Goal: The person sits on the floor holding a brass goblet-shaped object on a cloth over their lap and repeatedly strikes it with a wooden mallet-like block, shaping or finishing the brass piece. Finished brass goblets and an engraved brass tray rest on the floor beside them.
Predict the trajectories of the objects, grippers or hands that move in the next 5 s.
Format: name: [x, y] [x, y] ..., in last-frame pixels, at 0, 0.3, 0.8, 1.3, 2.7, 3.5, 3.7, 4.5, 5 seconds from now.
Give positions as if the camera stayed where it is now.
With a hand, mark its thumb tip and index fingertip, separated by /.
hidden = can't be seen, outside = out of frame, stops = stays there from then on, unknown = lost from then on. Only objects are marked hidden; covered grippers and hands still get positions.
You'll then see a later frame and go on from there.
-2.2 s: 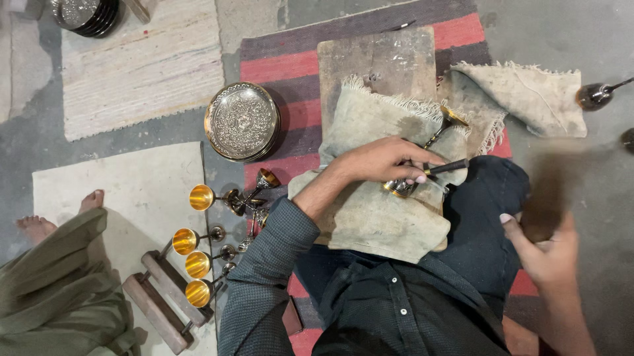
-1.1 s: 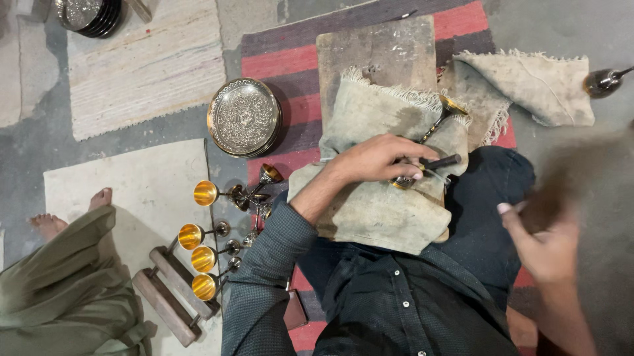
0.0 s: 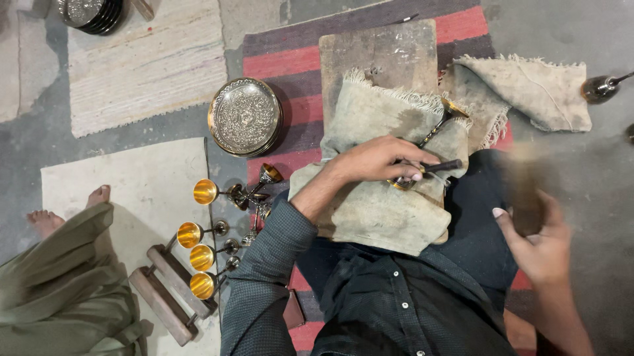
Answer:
wooden mallet block: [525, 190] [500, 191] [513, 188] [496, 180] [496, 157] [495, 159] [510, 151] [490, 157] [486, 128]
dark metal chisel: [441, 167] [440, 166] [442, 162] [416, 152] [418, 155] [422, 153] [423, 152] [403, 151] [399, 154]
engraved brass goblet: [424, 143] [423, 143] [424, 141] [419, 141] [413, 141] [416, 140] [417, 140] [414, 142] [410, 139]
left hand: [421, 180]/[441, 160] [421, 180]/[442, 159] [422, 176]/[439, 156] [413, 172]/[415, 146] [409, 175]/[417, 147] [410, 173]/[420, 146] [412, 172]/[422, 145] [407, 169]/[398, 145] [404, 169]/[395, 146]
right hand: [502, 212]/[530, 189] [511, 225]/[526, 199] [516, 212]/[539, 186] [495, 210]/[517, 172] [500, 185]/[525, 155] [516, 187]/[532, 156] [528, 180]/[541, 156] [531, 191]/[533, 157] [506, 161]/[521, 116]

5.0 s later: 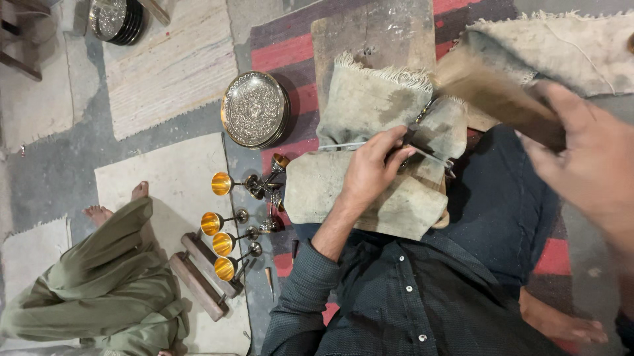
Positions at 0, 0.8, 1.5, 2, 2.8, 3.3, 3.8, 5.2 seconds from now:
wooden mallet block: [500, 101] [531, 94] [495, 126] [542, 97] [466, 56] [432, 88] [602, 166] [551, 176]
dark metal chisel: [408, 136] [410, 140] [415, 140] [419, 135] [352, 144] [406, 121] [443, 141] [454, 152]
engraved brass goblet: [419, 120] [420, 121] [424, 122] [426, 120] [419, 134] [420, 133] [429, 123] [429, 122]
left hand: [414, 152]/[403, 128] [415, 154]/[408, 131] [419, 154]/[414, 131] [421, 152]/[417, 128] [370, 159]/[358, 146] [412, 149]/[405, 123] [423, 160]/[440, 137] [432, 167]/[453, 145]
right hand: [525, 136]/[539, 85] [523, 134]/[556, 83] [549, 148]/[536, 104] [539, 136]/[562, 99] [453, 103]/[474, 65] [462, 115]/[474, 81] [528, 204]/[548, 201] [512, 204]/[555, 173]

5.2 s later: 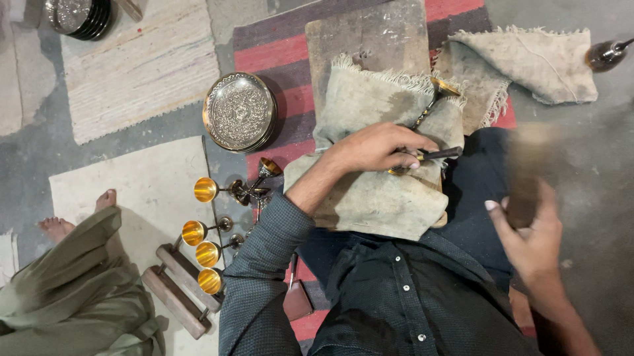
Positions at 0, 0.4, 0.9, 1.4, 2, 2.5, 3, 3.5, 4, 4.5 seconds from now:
wooden mallet block: [527, 176] [513, 177] [536, 182] [526, 183] [529, 166] [502, 104] [472, 106] [457, 108] [470, 101] [474, 105]
dark metal chisel: [441, 154] [442, 156] [443, 156] [442, 156] [412, 124] [399, 136] [397, 131] [399, 129] [401, 129] [404, 131]
left hand: [420, 169]/[439, 148] [419, 170]/[438, 151] [419, 168]/[439, 151] [419, 168]/[440, 150] [410, 145]/[408, 116] [406, 152]/[395, 128] [402, 150]/[390, 125] [403, 148]/[391, 124] [403, 149]/[393, 125] [405, 149]/[397, 125]
right hand: [493, 203]/[529, 173] [488, 208]/[517, 178] [495, 207]/[533, 181] [496, 213]/[528, 186] [503, 205]/[545, 170] [520, 142]/[535, 99] [510, 126]/[504, 79] [512, 133]/[499, 83] [504, 129]/[501, 76] [515, 128]/[502, 85]

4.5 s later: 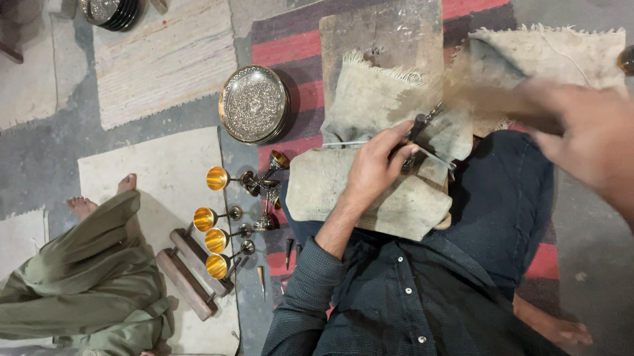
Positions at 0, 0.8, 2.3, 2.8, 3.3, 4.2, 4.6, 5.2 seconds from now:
wooden mallet block: [490, 106] [512, 130] [550, 71] [515, 80] [480, 106] [479, 107] [506, 105] [474, 120]
dark metal chisel: [416, 130] [409, 143] [404, 129] [400, 131] [401, 131] [409, 130] [407, 133] [352, 140]
engraved brass goblet: [425, 124] [425, 124] [423, 122] [421, 123] [421, 124] [420, 125] [421, 124] [417, 136]
left hand: [415, 148]/[409, 123] [416, 157]/[403, 139] [414, 145]/[400, 121] [411, 147]/[394, 124] [410, 148]/[398, 124] [414, 148]/[403, 122] [414, 150]/[401, 126] [373, 149]/[359, 134]
right hand: [532, 131]/[521, 86] [535, 145]/[524, 109] [531, 115]/[552, 67] [528, 126]/[529, 73] [522, 127]/[514, 76] [530, 135]/[517, 90] [556, 121]/[548, 83] [509, 135]/[509, 92]

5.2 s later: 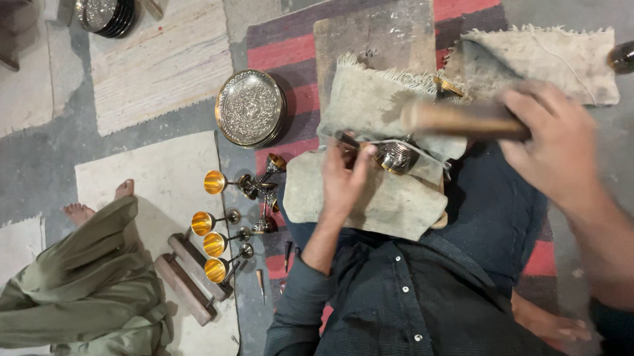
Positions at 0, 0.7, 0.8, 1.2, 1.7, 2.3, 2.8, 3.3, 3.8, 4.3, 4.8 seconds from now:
wooden mallet block: [468, 120] [510, 93] [508, 135] [581, 175] [492, 172] [502, 171] [559, 176] [511, 171] [511, 176] [514, 145] [501, 135]
dark metal chisel: [349, 141] [428, 139] [431, 143] [437, 146] [430, 151] [437, 149] [441, 149] [441, 143] [426, 140] [415, 141] [417, 142]
engraved brass goblet: [412, 136] [422, 125] [424, 126] [425, 126] [427, 126] [427, 126] [428, 126] [426, 126] [423, 124] [417, 125] [415, 125]
left hand: [369, 151]/[355, 136] [416, 159]/[430, 131] [416, 161]/[434, 136] [418, 163]/[436, 139] [415, 163]/[439, 141] [416, 162]/[424, 151] [418, 164]/[439, 144] [420, 160]/[442, 138] [419, 158]/[433, 135] [409, 162]/[416, 136] [408, 163]/[415, 135]
right hand: [503, 134]/[502, 91] [474, 146]/[511, 111] [480, 184]/[515, 144] [503, 205]/[532, 186] [507, 203]/[529, 177] [514, 197]/[540, 168] [515, 198]/[550, 170] [531, 212]/[546, 170] [514, 214]/[538, 175] [504, 178]/[540, 151] [495, 169]/[519, 138]

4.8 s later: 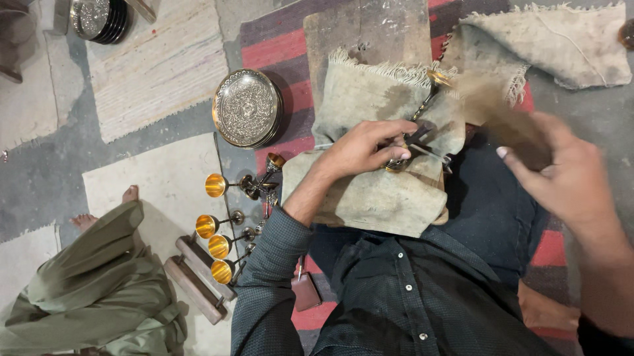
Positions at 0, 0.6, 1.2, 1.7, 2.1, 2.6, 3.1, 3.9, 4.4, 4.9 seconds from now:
wooden mallet block: [505, 124] [513, 131] [540, 119] [504, 138] [576, 152] [498, 146] [523, 157] [566, 151] [507, 146] [503, 41]
dark metal chisel: [417, 134] [421, 135] [424, 133] [426, 130] [433, 133] [435, 135] [440, 136] [441, 135] [447, 132] [364, 135]
left hand: [409, 157]/[416, 128] [410, 155]/[419, 127] [411, 154]/[424, 125] [414, 151]/[425, 122] [419, 154]/[431, 124] [420, 155]/[432, 129] [421, 154]/[439, 126] [420, 154]/[442, 127] [427, 150]/[445, 125] [367, 160]/[368, 131]
right hand: [500, 158]/[524, 126] [502, 163]/[526, 133] [510, 163]/[529, 129] [533, 166]/[548, 144] [514, 157]/[549, 135] [505, 169]/[529, 151] [503, 177]/[526, 155] [511, 181]/[534, 164] [514, 178]/[532, 150] [460, 92]/[487, 60]

